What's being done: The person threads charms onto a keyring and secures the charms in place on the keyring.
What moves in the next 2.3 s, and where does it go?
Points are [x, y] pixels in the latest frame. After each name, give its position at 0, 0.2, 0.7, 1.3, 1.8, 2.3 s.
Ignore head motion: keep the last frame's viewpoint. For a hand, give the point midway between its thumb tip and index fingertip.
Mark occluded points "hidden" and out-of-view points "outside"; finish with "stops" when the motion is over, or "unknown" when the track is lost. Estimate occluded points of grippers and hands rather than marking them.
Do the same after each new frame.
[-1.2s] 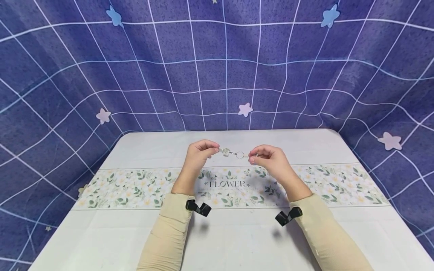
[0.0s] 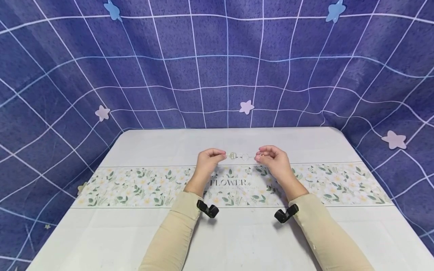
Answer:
silver keyring with charms: [241, 157] [241, 158] [241, 162] [241, 165] stops
left hand: [221, 154] [222, 157] [223, 161] [224, 164] stops
right hand: [253, 153] [254, 154] [253, 158] [250, 163] stops

